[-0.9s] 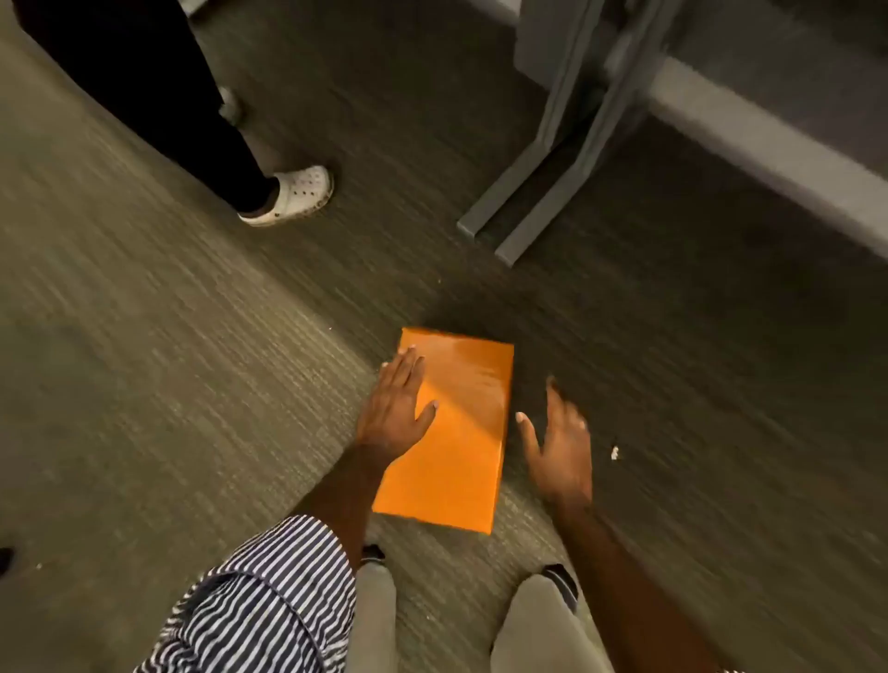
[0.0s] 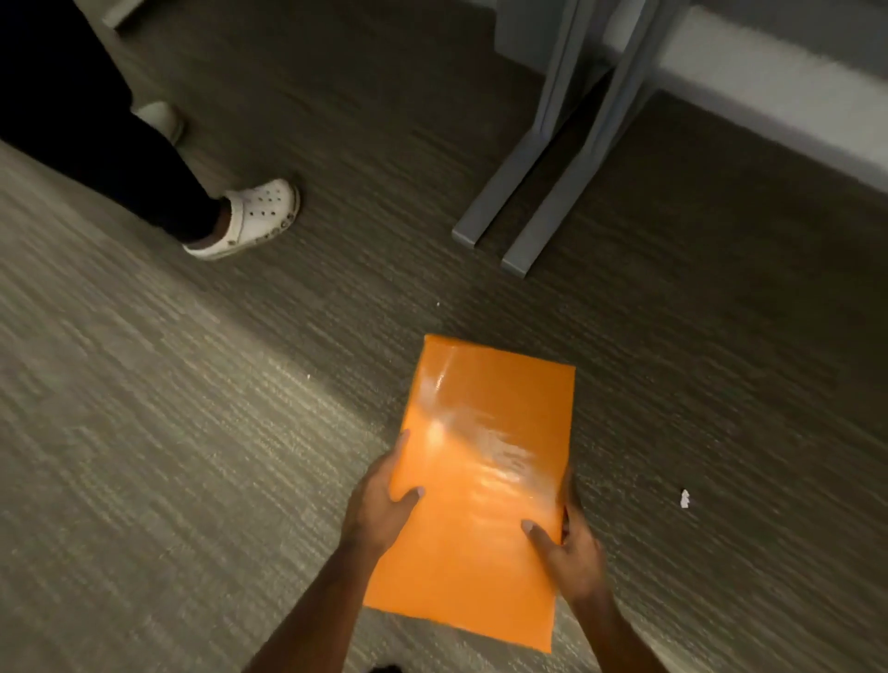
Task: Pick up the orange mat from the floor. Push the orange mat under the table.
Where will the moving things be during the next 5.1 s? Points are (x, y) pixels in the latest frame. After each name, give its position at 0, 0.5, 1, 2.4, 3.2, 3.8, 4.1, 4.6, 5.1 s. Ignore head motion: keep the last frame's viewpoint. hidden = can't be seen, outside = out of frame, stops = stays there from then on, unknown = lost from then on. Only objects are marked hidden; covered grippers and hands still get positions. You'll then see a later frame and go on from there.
orange box-shaped mat: (479, 486) (558, 370) (621, 277) (622, 273) (649, 216) (661, 190) (662, 185) stops

